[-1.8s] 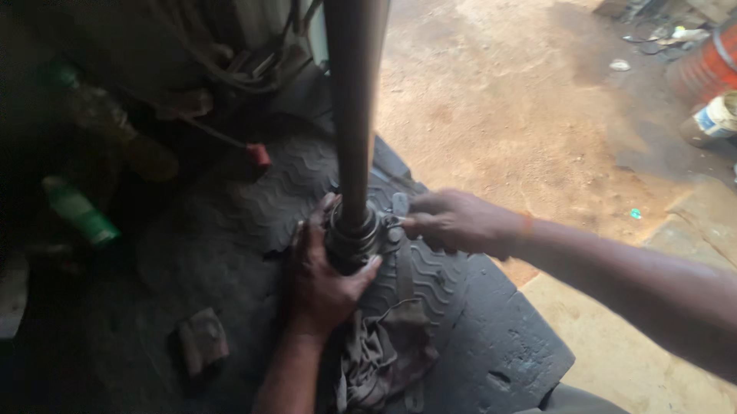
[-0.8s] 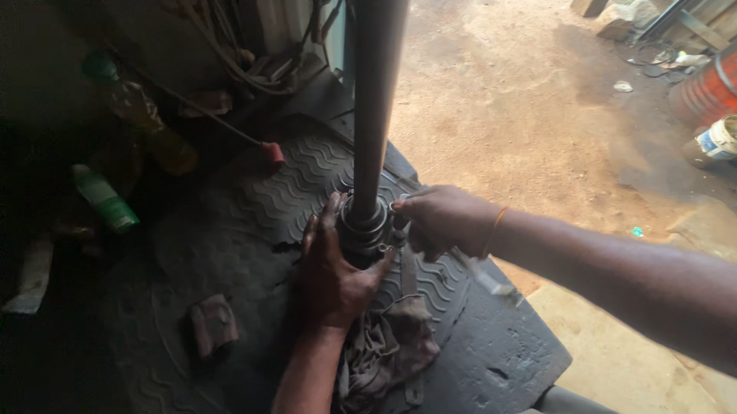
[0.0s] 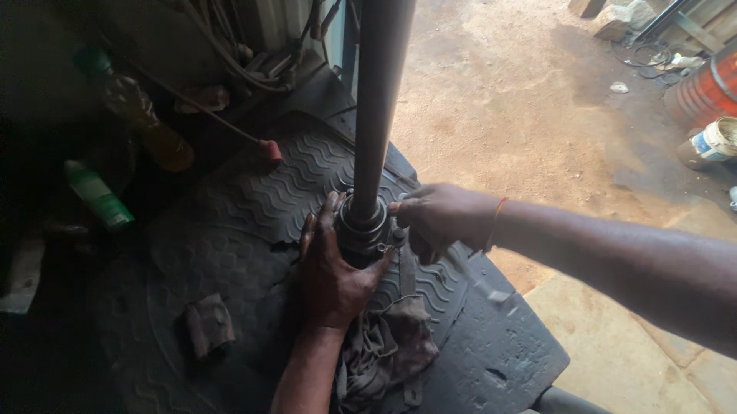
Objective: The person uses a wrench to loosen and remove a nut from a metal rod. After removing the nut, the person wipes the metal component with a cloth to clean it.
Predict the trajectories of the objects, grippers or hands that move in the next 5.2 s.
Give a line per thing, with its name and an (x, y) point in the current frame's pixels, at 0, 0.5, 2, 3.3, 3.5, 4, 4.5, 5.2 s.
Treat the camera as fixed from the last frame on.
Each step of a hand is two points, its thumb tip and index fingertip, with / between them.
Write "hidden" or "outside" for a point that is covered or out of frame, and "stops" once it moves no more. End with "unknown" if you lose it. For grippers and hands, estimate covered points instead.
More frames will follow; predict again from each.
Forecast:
long metal axle rod with flanged hub: (372, 132) (374, 129) (374, 133) (366, 133) (367, 150) (371, 132) (390, 118) (390, 118)
silver ring wrench: (455, 255) (455, 162) hidden (446, 352) (446, 352) (446, 352) (442, 351) (342, 384)
dirty grey cloth: (386, 348) (386, 348) (386, 348) (386, 348) (386, 348) (386, 348) (386, 348) (373, 321)
left hand: (394, 251)/(333, 196) (392, 251)/(332, 194) (393, 252)/(332, 196) (392, 255)/(337, 222) (392, 256)/(342, 229) (390, 254)/(332, 216) (396, 388)/(363, 327) (413, 388)/(365, 334)
right hand: (393, 205)/(403, 230) (393, 188)/(413, 190) (390, 215)/(409, 217) (393, 225)/(388, 210) (388, 216)/(393, 198) (390, 222)/(386, 208) (476, 364)/(453, 334) (390, 321)/(357, 296)

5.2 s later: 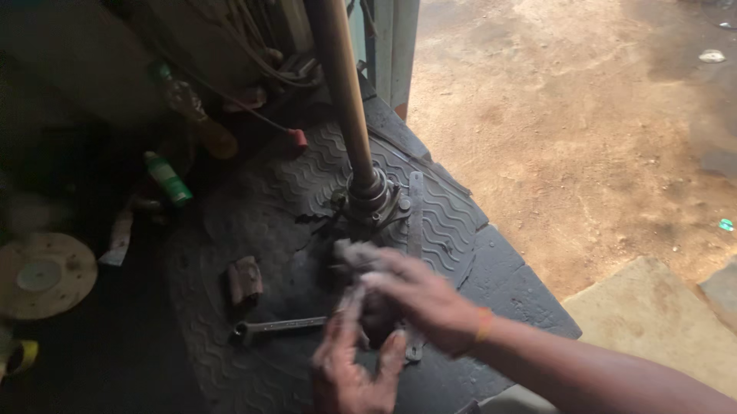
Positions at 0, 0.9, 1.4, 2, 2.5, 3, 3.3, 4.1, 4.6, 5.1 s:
long metal axle rod with flanged hub: (347, 103) (347, 103) (347, 103) outside (338, 102) (329, 104) (320, 70) (313, 92) (340, 118) (300, 115)
dirty grey cloth: (374, 287) (492, 245) outside (360, 80) (415, 161) (404, 239) (372, 199) (367, 190) (316, 30) (369, 200)
flat metal strip: (415, 247) (249, 368) hidden hidden hidden hidden hidden hidden hidden hidden
left hand: (396, 338)/(358, 291) (254, 357)/(232, 347) outside (272, 38)/(333, 8) (336, 127)/(358, 104) (341, 110)/(364, 105) (370, 53)/(361, 49) (341, 193)/(338, 173) (311, 25)/outside (365, 206)/(348, 180)
right hand: (373, 277)/(352, 259) (505, 237)/(488, 218) outside (368, 151)/(355, 100) (440, 144)/(413, 157) (439, 237)/(407, 234) (385, 185)/(366, 165) (415, 185)/(396, 164) (368, 178)/(361, 161) (376, 194)/(357, 169)

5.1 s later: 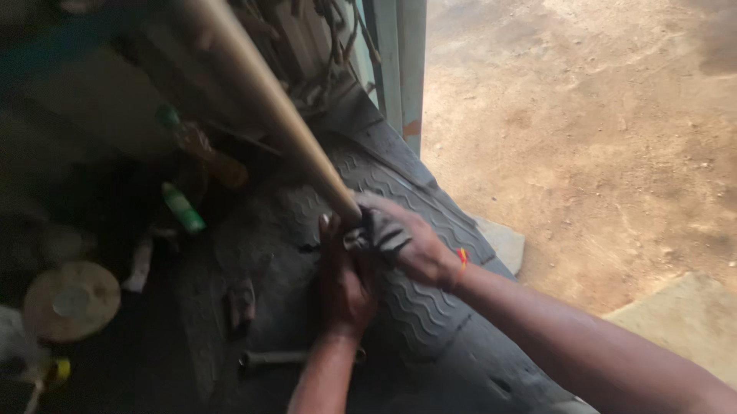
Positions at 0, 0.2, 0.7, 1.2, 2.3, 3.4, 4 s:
long metal axle rod with flanged hub: (302, 147) (327, 143) (335, 142) (333, 144) (333, 148) (337, 142) (264, 316)
dirty grey cloth: (371, 233) (361, 235) (352, 212) (355, 260) (337, 234) (432, 249) (456, 264)
left hand: (365, 242)/(349, 213) (357, 241)/(346, 216) (342, 199)/(345, 195) (378, 284)/(373, 266) (355, 250)/(350, 240) (277, 17)/outside outside/(54, 411)
right hand: (375, 230)/(358, 203) (358, 211)/(341, 155) (332, 141)/(323, 163) (331, 146)/(327, 165) (326, 146)/(318, 160) (429, 221)/(418, 215) (455, 255)/(450, 253)

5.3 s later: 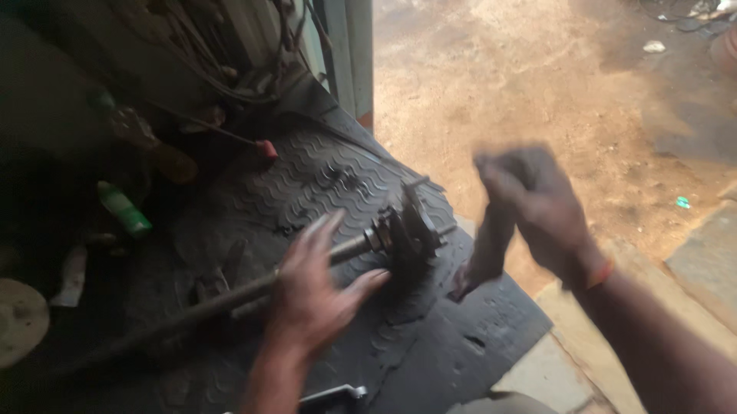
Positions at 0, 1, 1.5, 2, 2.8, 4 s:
long metal axle rod with flanged hub: (236, 298) (211, 302) (222, 301) (217, 306) (222, 305) (240, 281)
dirty grey cloth: (492, 236) (392, 241) (419, 292) (384, 225) (385, 217) (411, 202)
left hand: (382, 280)/(337, 210) (378, 245)/(370, 195) (388, 253)/(368, 196) (394, 252)/(371, 210) (387, 244)/(366, 207) (370, 218)/(348, 211)
right hand: (484, 172)/(477, 166) (387, 285)/(379, 223) (442, 312)/(428, 299) (369, 241)/(365, 187) (421, 268)/(400, 239) (402, 199)/(394, 194)

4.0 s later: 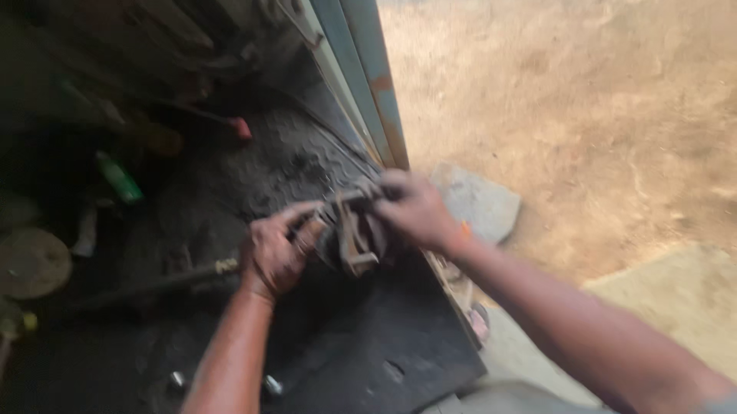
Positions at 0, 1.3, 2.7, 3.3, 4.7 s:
long metal axle rod with flanged hub: (196, 276) (176, 296) (222, 263) (210, 267) (211, 265)
dirty grey cloth: (386, 213) (372, 228) (427, 202) (354, 187) (415, 261)
left hand: (328, 230)/(320, 213) (329, 240)/(325, 225) (387, 251)/(343, 163) (380, 231)/(348, 173) (375, 224)/(351, 172)
right hand: (375, 209)/(368, 202) (378, 316)/(366, 295) (456, 175)/(450, 173) (378, 222)/(337, 162) (439, 283)/(427, 256)

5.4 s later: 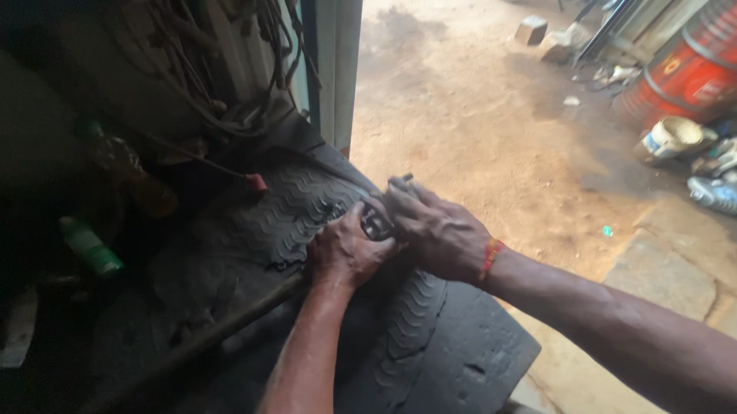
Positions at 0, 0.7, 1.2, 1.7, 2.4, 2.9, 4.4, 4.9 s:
dirty grey cloth: (403, 204) (402, 194) (401, 191) (417, 202) (427, 226) (430, 228) (469, 263) (424, 289)
left hand: (411, 241)/(374, 211) (412, 241)/(370, 205) (410, 240)/(370, 207) (413, 242)/(374, 201) (403, 243)/(375, 201) (391, 245)/(375, 197) (402, 247)/(374, 184) (362, 281)/(389, 253)
right hand: (408, 241)/(383, 210) (405, 215)/(395, 180) (396, 229)/(378, 205) (427, 247)/(392, 217) (440, 261)/(411, 236) (429, 280)/(429, 261) (493, 241)/(463, 245) (440, 358)/(391, 295)

